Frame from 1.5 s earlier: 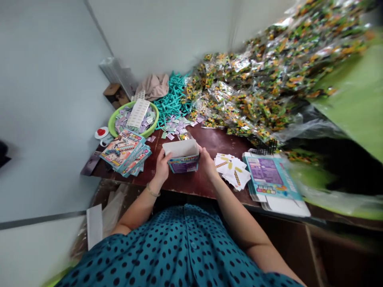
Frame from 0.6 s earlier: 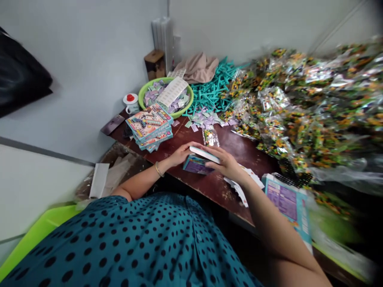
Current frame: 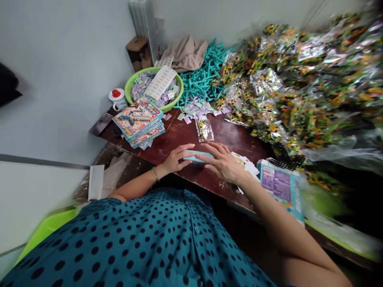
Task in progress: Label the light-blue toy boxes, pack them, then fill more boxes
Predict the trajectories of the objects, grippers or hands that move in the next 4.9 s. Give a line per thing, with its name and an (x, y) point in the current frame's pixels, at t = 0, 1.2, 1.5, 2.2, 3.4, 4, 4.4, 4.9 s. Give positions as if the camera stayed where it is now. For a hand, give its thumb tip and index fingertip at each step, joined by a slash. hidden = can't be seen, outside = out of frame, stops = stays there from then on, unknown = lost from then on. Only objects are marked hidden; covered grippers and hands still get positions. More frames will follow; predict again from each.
light-blue toy box: (198, 159) (150, 119) (135, 107) stops
light-blue toy box: (281, 187) (281, 187) (291, 189) (339, 196) (206, 152) (183, 176) (185, 181) (189, 182)
right hand: (205, 162)/(196, 153) (270, 191)/(290, 190) (257, 195)/(274, 189) (348, 219)/(345, 219) (206, 177)/(218, 162) (199, 162)/(195, 160) (191, 155)/(189, 147) (194, 163)/(187, 159)

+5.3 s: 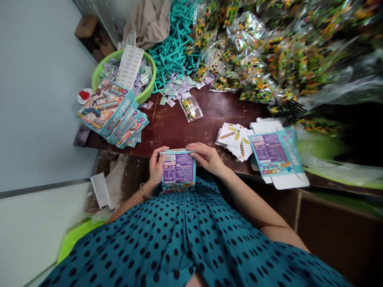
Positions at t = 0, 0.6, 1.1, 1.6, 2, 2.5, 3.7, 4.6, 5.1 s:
light-blue toy box: (178, 171) (182, 158) (182, 148) (169, 136) (162, 133) (181, 138) (182, 139) (178, 137) (168, 127)
clear bag of toy bricks: (190, 108) (190, 108) (191, 105) (209, 109) stops
small purple packet: hidden hidden hidden (170, 101) (188, 147) hidden hidden hidden hidden
white instruction card: hidden hidden hidden hidden hidden hidden (232, 134) (239, 138) (178, 152)
left hand: (164, 153)/(166, 150) (155, 140)/(158, 137) (191, 166)/(189, 146) (162, 142)/(165, 138) (153, 137)/(154, 136) (167, 139)/(169, 137) (181, 148)/(185, 144) (179, 146)/(184, 143) (160, 130)/(164, 129)
right hand: (191, 154)/(185, 150) (188, 152)/(187, 136) (187, 123)/(189, 111) (172, 110)/(171, 99) (188, 166)/(187, 151) (200, 137)/(205, 126) (225, 135)/(235, 134) (247, 137)/(244, 141) (180, 140)/(176, 134)

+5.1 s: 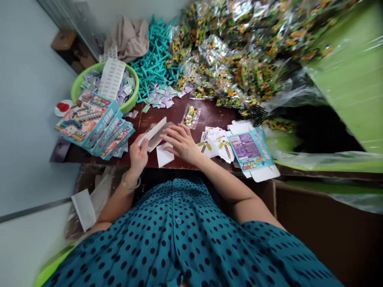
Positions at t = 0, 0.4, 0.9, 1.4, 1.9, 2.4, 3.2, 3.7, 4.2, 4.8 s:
light-blue toy box: (154, 134) (154, 133) (152, 135) (153, 134) (163, 137) (163, 140) stops
clear bag of toy bricks: (191, 116) (191, 116) (191, 116) (191, 116) (191, 116) (191, 116) (180, 128) (162, 127) (149, 127) (151, 130)
black studded plate: hidden hidden hidden hidden hidden hidden (262, 106) (168, 113) (151, 111) (156, 128)
white instruction card: (165, 155) (165, 155) (158, 144) (162, 136) hidden hidden hidden hidden hidden hidden
left hand: (147, 137)/(150, 136) (144, 134)/(148, 136) (146, 138)/(150, 137) (145, 134)/(148, 138) (166, 151)/(171, 147) (171, 163)/(176, 154) (185, 120)/(187, 118) (159, 112)/(165, 114) (146, 112)/(152, 113) (148, 116)/(153, 117)
right hand: (166, 146)/(162, 140) (174, 172)/(173, 159) (165, 143)/(161, 140) (171, 137)/(165, 130) (206, 150)/(209, 138) (208, 129)/(212, 120) (264, 104)/(265, 98) (155, 110)/(147, 105) (138, 79)/(132, 81) (170, 112)/(168, 108)

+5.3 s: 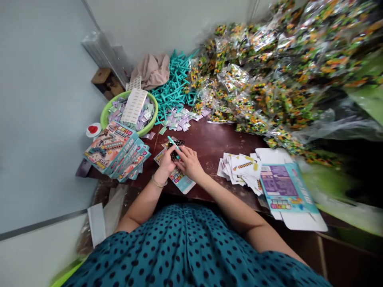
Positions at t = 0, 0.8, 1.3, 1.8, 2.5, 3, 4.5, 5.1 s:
light-blue toy box: (178, 173) (172, 162) (188, 166) (184, 164) (179, 168) (181, 166) (105, 138) (105, 138)
light-blue toy box: (286, 188) (286, 188) (286, 188) (286, 188) (286, 188) (286, 188) (309, 187) (200, 185)
clear bag of toy bricks: (172, 155) (184, 175) hidden hidden hidden hidden hidden hidden
black studded plate: (178, 147) (200, 177) (189, 181) hidden hidden hidden hidden hidden
teal plastic tool: (174, 144) (201, 177) (194, 175) (177, 168) hidden hidden hidden hidden
left hand: (174, 145)/(175, 144) (169, 163)/(173, 164) (183, 160)/(183, 168) unknown
right hand: (178, 160)/(175, 150) (215, 198)/(206, 185) (192, 175)/(192, 168) (196, 158)/(191, 149) (189, 167)/(178, 159) (187, 166)/(179, 161) (317, 202)/(313, 185) (205, 176)/(205, 163)

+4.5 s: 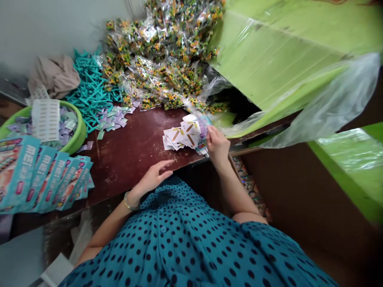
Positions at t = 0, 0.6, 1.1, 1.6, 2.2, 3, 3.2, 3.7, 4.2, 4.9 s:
light-blue toy box: (202, 128) (141, 164) (134, 187) (129, 189) (129, 191) (132, 154) (134, 153) (126, 152) (114, 168) (124, 158)
white instruction card: (191, 129) (191, 129) (191, 129) (191, 129) (191, 129) (189, 128) (192, 128) (172, 121) hidden hidden
small purple packet: hidden hidden hidden hidden hidden hidden hidden hidden (118, 126) (155, 175)
left hand: (172, 173)/(173, 160) (129, 157)/(124, 151) (115, 173)/(123, 169) (112, 175)/(109, 164) (112, 183)/(116, 179) (153, 168)/(145, 154) (158, 158)/(153, 147) (113, 152)/(121, 153) (76, 175)/(90, 176) (105, 165)/(115, 161)
right hand: (210, 135)/(207, 126) (142, 155)/(142, 146) (138, 165)/(146, 173) (124, 170)/(120, 171) (135, 173)/(129, 171) (191, 136)/(187, 126) (197, 135)/(193, 131) (181, 121)/(180, 123) (119, 128)/(119, 125) (156, 173)/(152, 174)

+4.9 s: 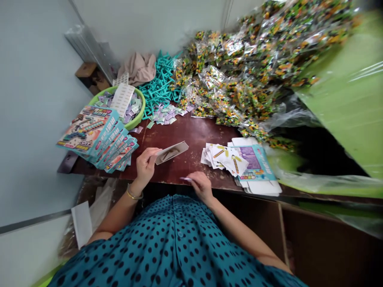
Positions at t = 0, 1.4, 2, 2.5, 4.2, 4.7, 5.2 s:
light-blue toy box: (170, 152) (169, 152) (169, 152) (169, 152) (173, 144) (168, 140) (172, 135)
clear bag of toy bricks: hidden (181, 156) (158, 157) (153, 156) hidden (182, 136) (176, 142)
black studded plate: hidden hidden (160, 147) (155, 147) hidden (177, 135) (170, 144)
left hand: (157, 152)/(163, 152) (184, 156)/(183, 154) (157, 149)/(161, 148) (152, 149)/(153, 148) (185, 153)/(187, 145) (172, 141)/(173, 135) (165, 130)/(168, 132)
right hand: (189, 179)/(184, 177) (321, 136)/(307, 137) (159, 149)/(159, 153) (166, 97)/(163, 96) unknown

